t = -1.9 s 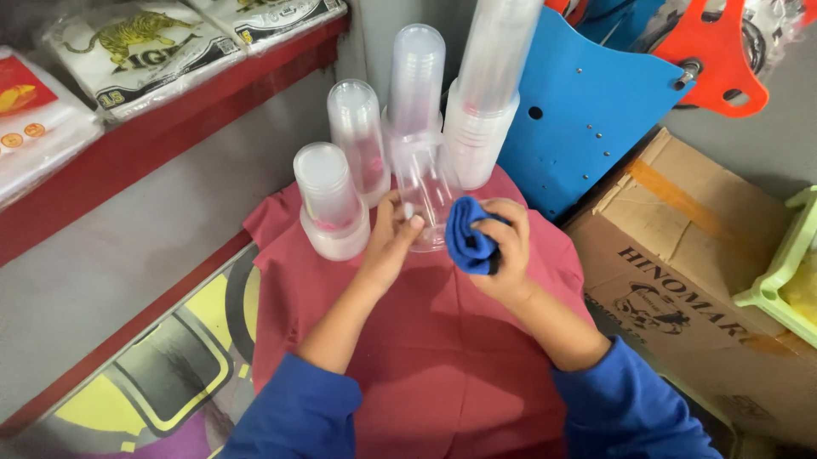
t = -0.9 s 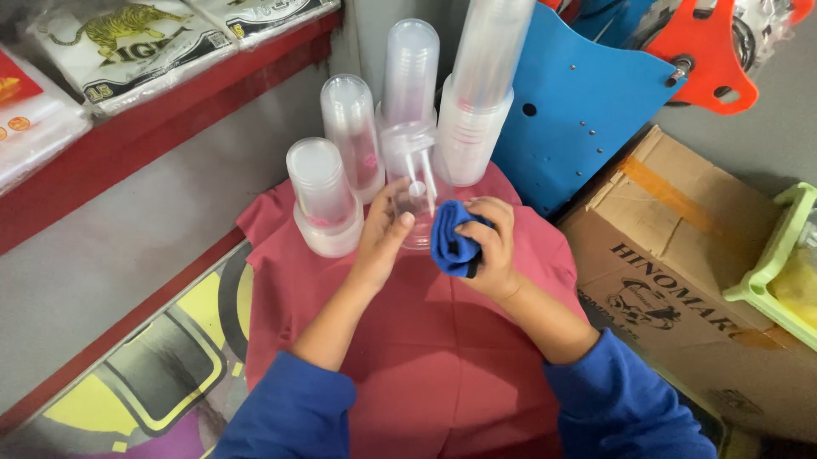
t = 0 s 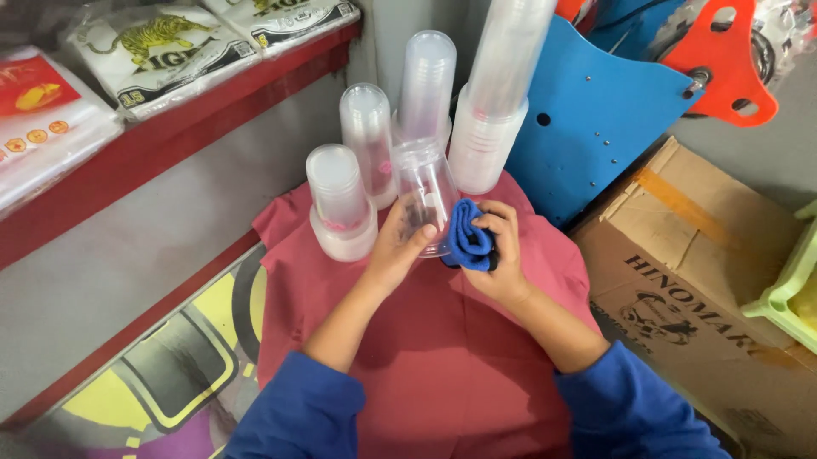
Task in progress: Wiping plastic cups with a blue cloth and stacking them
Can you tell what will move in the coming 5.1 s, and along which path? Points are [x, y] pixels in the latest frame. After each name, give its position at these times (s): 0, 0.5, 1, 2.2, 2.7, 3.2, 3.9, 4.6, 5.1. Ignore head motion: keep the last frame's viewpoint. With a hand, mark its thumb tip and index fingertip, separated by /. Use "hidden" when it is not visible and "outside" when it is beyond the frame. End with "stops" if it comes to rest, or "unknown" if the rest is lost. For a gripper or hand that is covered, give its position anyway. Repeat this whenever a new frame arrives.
clear plastic cup: [425, 199] [425, 198] [428, 196] [441, 240] [442, 236] [437, 246] [437, 245] [442, 240] [443, 238]
blue cloth: [468, 236] [475, 230] [457, 249] [459, 218] [468, 220] [453, 221] [452, 222] [468, 234] [470, 234]
left hand: [433, 226]/[424, 190] [427, 226]/[420, 183] [434, 228]/[416, 183] [461, 266]/[439, 218] stops
right hand: [454, 251]/[477, 223] [459, 235]/[482, 212] [438, 268]/[463, 238] [448, 241]/[456, 196] [455, 238]/[472, 202] [439, 240]/[450, 202] [438, 241]/[449, 205] [454, 213]/[457, 189] [453, 210]/[459, 184]

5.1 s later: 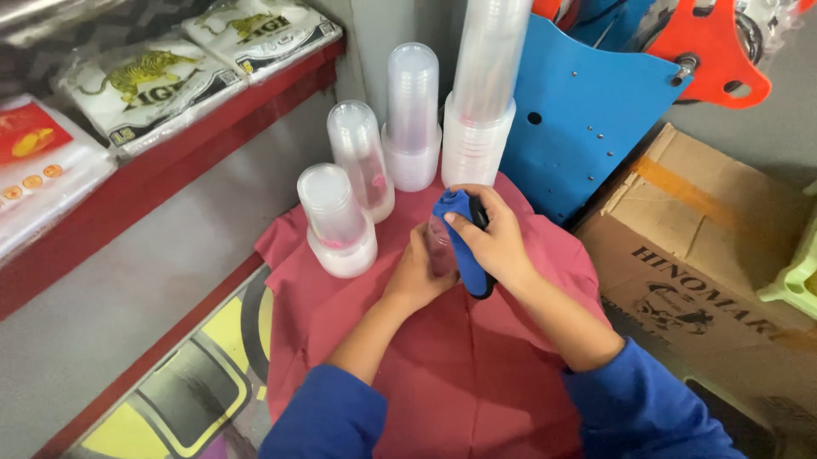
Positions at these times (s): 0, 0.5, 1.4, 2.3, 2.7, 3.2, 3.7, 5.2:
blue cloth: [466, 240] [464, 237] [442, 224] [466, 238] [476, 235] [470, 233] stops
left hand: [463, 274]/[432, 224] [460, 273]/[432, 223] [459, 273]/[434, 222] [450, 273]/[430, 224] [460, 270]/[426, 215] [453, 249]/[430, 209] [453, 254]/[418, 216] [442, 241]/[429, 207]
right hand: [447, 217]/[450, 191] [450, 217]/[453, 188] [432, 240]/[434, 203] [454, 213]/[456, 190] [484, 204]/[475, 188] [476, 207]/[478, 181] [467, 215]/[474, 186] [471, 203]/[485, 187]

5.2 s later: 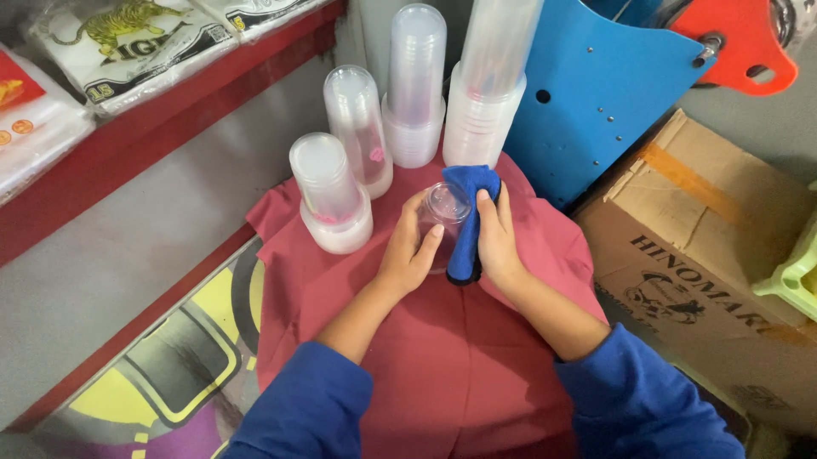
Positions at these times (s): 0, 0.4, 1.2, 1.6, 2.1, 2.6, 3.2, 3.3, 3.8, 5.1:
left hand: [440, 223]/[429, 187] [439, 225]/[428, 187] [441, 227]/[430, 188] [439, 225]/[428, 185] [456, 245]/[434, 194] [451, 233]/[429, 189] stops

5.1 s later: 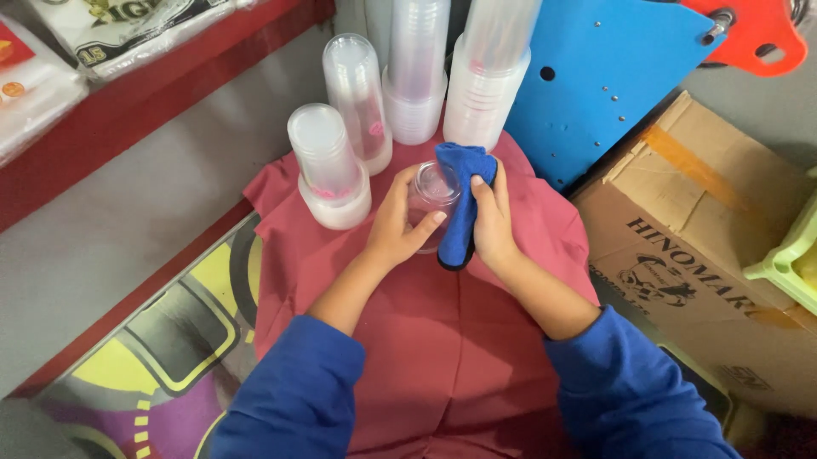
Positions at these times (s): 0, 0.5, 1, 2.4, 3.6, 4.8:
clear plastic cup: [433, 203] [440, 204] [425, 194] [435, 220] [430, 205] [438, 221]
left hand: [445, 211]/[426, 164] [456, 219]/[434, 170] [441, 201]/[412, 161] [457, 208]/[439, 177] [443, 194]/[419, 163] [433, 195]/[442, 177]
right hand: [469, 173]/[477, 148] [479, 171]/[485, 148] [457, 179]/[470, 147] [483, 168]/[495, 144] [460, 184]/[480, 151] [481, 168]/[485, 152]

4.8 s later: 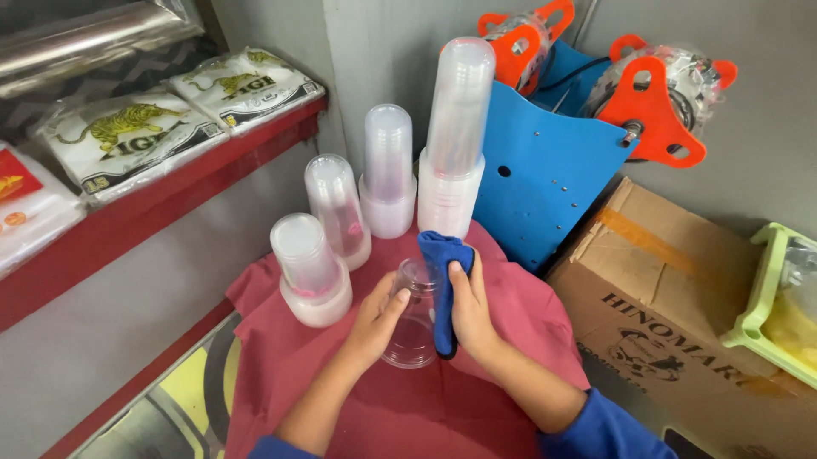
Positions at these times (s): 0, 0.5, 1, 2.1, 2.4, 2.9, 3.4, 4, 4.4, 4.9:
clear plastic cup: [414, 314] [413, 311] [412, 312] [411, 300] [411, 299] [412, 301] [409, 298] [418, 304] [416, 308] [413, 310]
left hand: [406, 289]/[415, 271] [406, 288]/[415, 272] [403, 288]/[414, 270] [409, 289]/[404, 263] [406, 287]/[402, 262] [411, 290]/[407, 265] [419, 296]/[396, 269] [413, 293]/[409, 257] [411, 292]/[412, 260] [408, 295]/[410, 265]

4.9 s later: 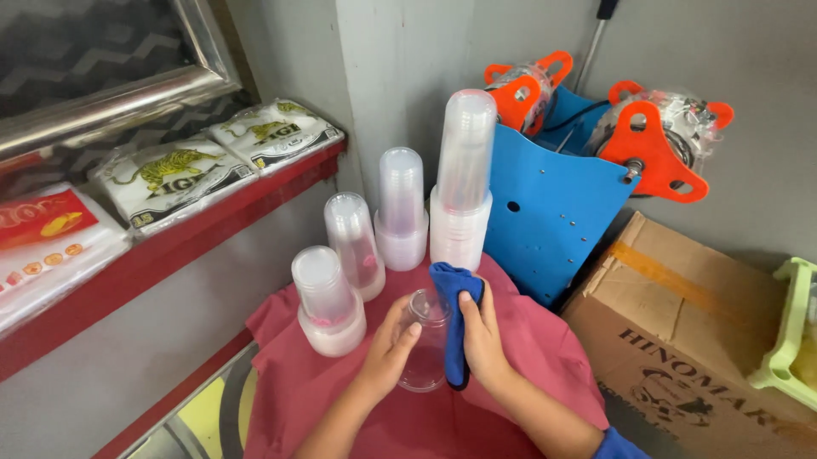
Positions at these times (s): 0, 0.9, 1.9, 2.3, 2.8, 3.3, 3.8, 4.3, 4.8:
clear plastic cup: [424, 339] [424, 341] [415, 332] [414, 333] [413, 333] [414, 333] [412, 333] stops
blue cloth: [456, 317] [455, 320] [448, 320] [448, 319] [448, 321] stops
left hand: [419, 324]/[421, 295] [418, 321]/[424, 297] [436, 330]/[407, 293] [431, 331]/[405, 295] [429, 331]/[404, 295] [431, 330]/[405, 293] [429, 331]/[404, 294] [422, 323]/[399, 289] [428, 329]/[404, 292]
right hand: [466, 293]/[460, 276] [464, 292]/[458, 276] [451, 302]/[450, 271] [450, 302]/[450, 273] [450, 304]/[448, 275] [449, 303]/[447, 273] [449, 305]/[447, 274] stops

